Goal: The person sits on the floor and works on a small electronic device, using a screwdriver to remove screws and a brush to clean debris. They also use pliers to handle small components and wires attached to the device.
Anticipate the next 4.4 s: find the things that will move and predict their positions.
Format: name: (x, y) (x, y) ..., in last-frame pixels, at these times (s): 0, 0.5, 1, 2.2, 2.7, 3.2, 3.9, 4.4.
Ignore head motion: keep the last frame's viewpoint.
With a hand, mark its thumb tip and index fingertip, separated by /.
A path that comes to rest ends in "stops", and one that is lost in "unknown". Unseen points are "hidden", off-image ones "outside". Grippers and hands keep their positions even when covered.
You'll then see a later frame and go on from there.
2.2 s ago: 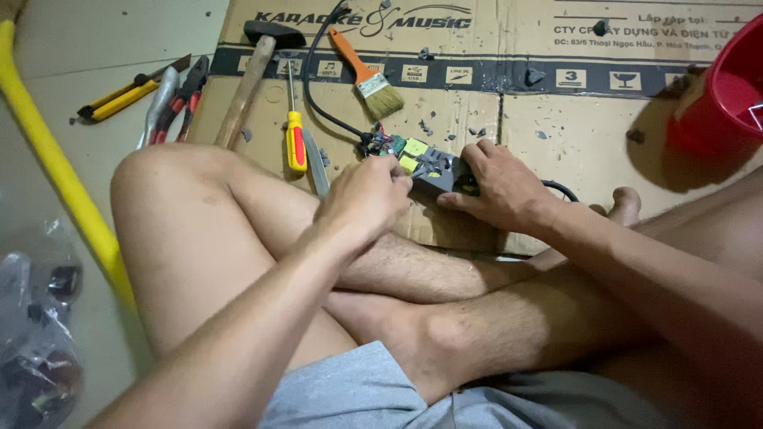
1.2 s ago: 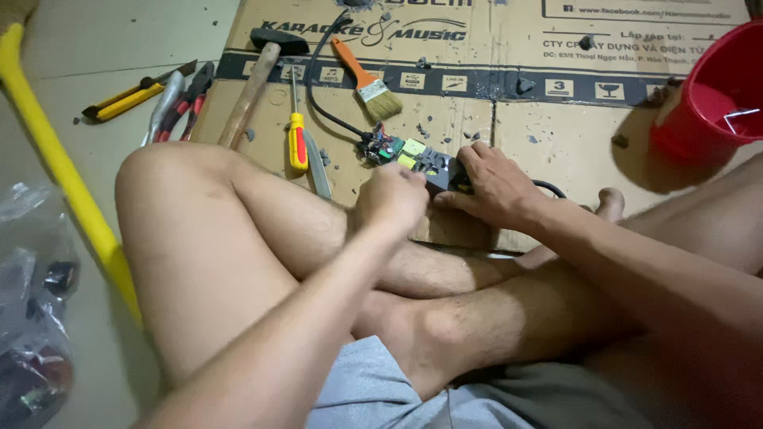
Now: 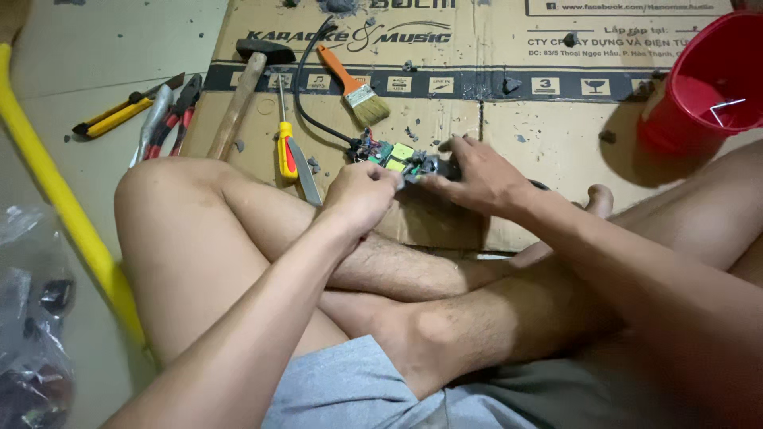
small amber-handled screwdriver: (399, 180) (392, 181) (393, 186) hidden (391, 168) (401, 173) (383, 166) (389, 157)
left hand: (402, 181)/(399, 184) (386, 181)/(387, 190) (387, 185)/(388, 191) (399, 174)/(394, 175) (392, 171)/(390, 176) (407, 176)/(404, 183) (384, 169)/(382, 156) (390, 165)/(388, 167)
right hand: (419, 180)/(443, 154) (415, 164)/(422, 157) (455, 139)/(459, 125) (426, 204)/(449, 172) (429, 201)/(450, 171) (428, 201)/(452, 172) (407, 168)/(418, 153) (421, 152)/(420, 152)

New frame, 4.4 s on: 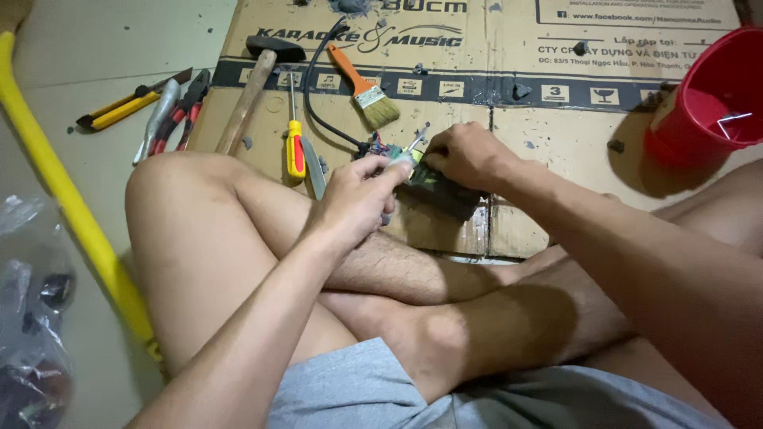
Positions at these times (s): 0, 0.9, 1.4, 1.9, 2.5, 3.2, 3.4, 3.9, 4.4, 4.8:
power supply circuit board with black cables: (422, 174) (419, 174) (417, 174) (425, 171) (423, 171) (425, 170) (422, 166) (423, 168) (420, 168) (403, 171)
small amber-handled screwdriver: (402, 160) (386, 177) (389, 167) (397, 181) (392, 185) (384, 184) (381, 180) (385, 178) (363, 173) (364, 183)
left hand: (404, 169)/(400, 170) (389, 174)/(393, 178) (388, 178)/(390, 177) (400, 184)/(395, 190) (393, 183)/(388, 185) (387, 186)/(387, 178) (385, 185)/(387, 174) (387, 183)/(388, 167) (370, 177)/(369, 164) (370, 188)/(371, 176)
right hand: (430, 155)/(429, 155) (424, 160)/(425, 157) (444, 144)/(452, 157) (440, 195)/(470, 175) (441, 216)/(471, 173) (438, 189)/(472, 162) (434, 183)/(456, 153) (431, 185)/(452, 155) (429, 184)/(449, 159) (402, 162)/(417, 152)

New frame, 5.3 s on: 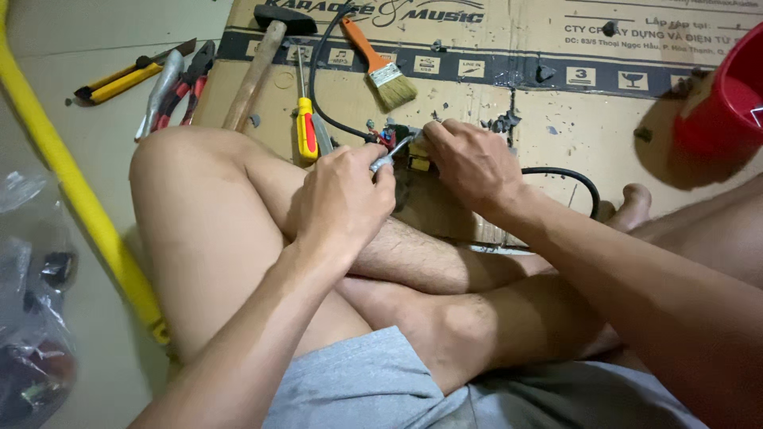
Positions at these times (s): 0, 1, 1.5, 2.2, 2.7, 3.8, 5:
power supply circuit board with black cables: (417, 151) (418, 154) (418, 153) (436, 133) (445, 129) (445, 148) (457, 148)
small amber-handled screwdriver: (381, 162) (383, 165) (381, 166) (383, 168) (383, 165) (379, 151) (407, 163)
left hand: (388, 165)/(386, 152) (387, 168)/(388, 155) (386, 170)/(387, 160) (390, 172)/(389, 161) (393, 178)/(388, 156) (388, 162)/(381, 144) (398, 175)/(409, 164)
right hand: (428, 140)/(431, 140) (419, 143)/(425, 142) (428, 132)/(430, 139) (462, 127)/(478, 121) (475, 137)/(496, 163) (454, 171)/(480, 157) (465, 170)/(489, 135)

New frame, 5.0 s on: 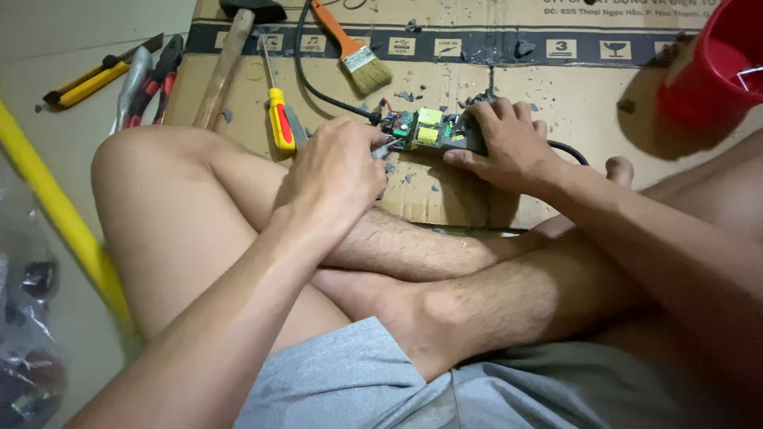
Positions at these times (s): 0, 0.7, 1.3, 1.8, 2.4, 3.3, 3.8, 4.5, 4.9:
power supply circuit board with black cables: (436, 132) (434, 129) (436, 131) (434, 129) (433, 131) (432, 126) (432, 113) (431, 119) (432, 125)
small amber-handled screwdriver: (380, 150) (389, 130) (390, 145) (390, 158) (389, 151) (387, 141) (361, 110) (367, 121) (372, 124)
left hand: (371, 164)/(383, 152) (382, 128)/(390, 135) (378, 142)/(386, 140) (373, 168)/(384, 166) (382, 135)/(385, 131) (373, 141)/(384, 137) (359, 114)/(371, 109) (369, 126)/(373, 115) (364, 135)/(372, 121)
right hand: (445, 154)/(469, 116) (442, 158)/(466, 118) (445, 156)/(465, 118) (445, 154)/(468, 114) (442, 157)/(465, 115) (450, 131)/(462, 105) (457, 106)/(461, 96) (452, 136)/(458, 101) (445, 158)/(469, 112)

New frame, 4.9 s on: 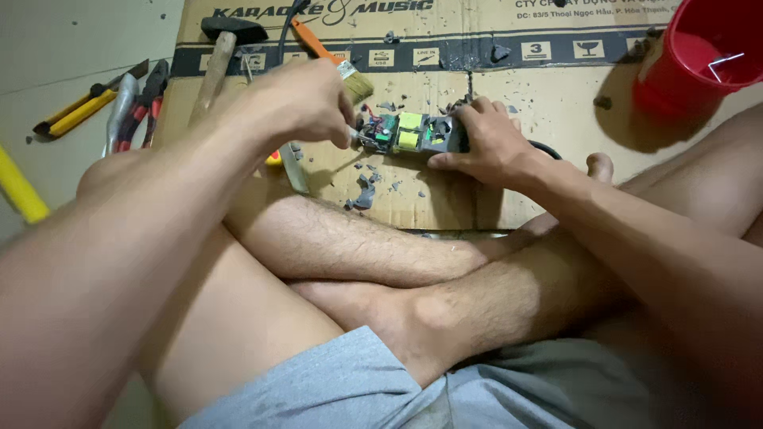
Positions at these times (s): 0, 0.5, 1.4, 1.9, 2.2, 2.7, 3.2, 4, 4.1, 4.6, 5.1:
power supply circuit board with black cables: (415, 133) (411, 138) (434, 96) (430, 99) (401, 94) (378, 87) (398, 88) (458, 78) (456, 81) (451, 83) (452, 87)
small amber-handled screwdriver: (354, 137) (352, 143) (348, 154) stops
red and black pliers: (144, 106) (144, 106) (144, 106) (144, 106) (144, 106) (144, 97) (121, 92) (268, 55) (292, 67) stops
yellow and red screwdriver: (272, 153) (272, 153) (272, 153) (272, 153) (272, 153) (272, 153) (272, 153) (271, 110) (271, 105) (275, 109) (280, 114)
yellow-handled knife: (294, 172) (294, 172) (294, 172) (294, 172) (294, 172) (294, 172) (294, 172) (294, 172) (297, 168) (316, 141) (319, 134)
left hand: (346, 149)/(353, 134) (339, 174)/(347, 170) (319, 142)/(327, 152) (322, 152)/(330, 163) (235, 117)/(236, 124) (160, 155)/(146, 158) (129, 128)/(125, 135) (299, 131)/(286, 127) (297, 148)/(283, 146) (330, 149)/(311, 152) (274, 73)/(264, 70)
right hand: (429, 165)/(451, 118) (431, 170)/(450, 125) (438, 136)/(480, 109) (434, 132)/(477, 109) (405, 131)/(445, 112) (380, 117)/(425, 111) (394, 117)/(441, 115) (453, 112)/(499, 106) (450, 114)/(493, 109) stops

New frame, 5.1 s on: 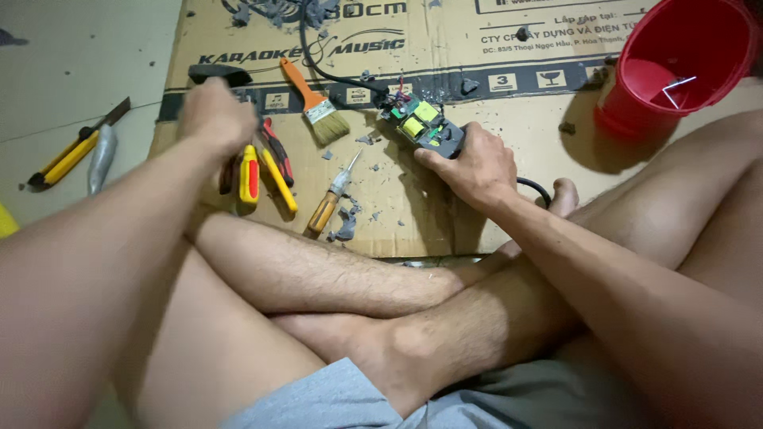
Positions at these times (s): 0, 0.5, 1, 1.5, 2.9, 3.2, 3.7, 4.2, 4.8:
power supply circuit board with black cables: (422, 123) (431, 98) (452, 83) (462, 81) (457, 85) (456, 85) (478, 74) (447, 96) (434, 114)
orange-handled paintbrush: (315, 105) (311, 105) (327, 73) (351, 93) (360, 167) (358, 137) (348, 65) (310, 66) (319, 115)
left hand: (254, 116)/(244, 112) (326, 156)/(332, 124) (327, 84)/(325, 81) (345, 124)/(332, 131) (351, 156)/(355, 139) (342, 136)/(345, 123) (340, 67)/(341, 54) (303, 66)/(301, 62) (295, 102)/(296, 95)
right hand: (419, 151)/(461, 142) (424, 135)/(465, 128) (445, 114)/(483, 119) (452, 110)/(495, 114) (445, 116)/(486, 120) (445, 114)/(486, 116) (467, 101)/(496, 113) (439, 123)/(474, 132) (429, 140)/(467, 145)

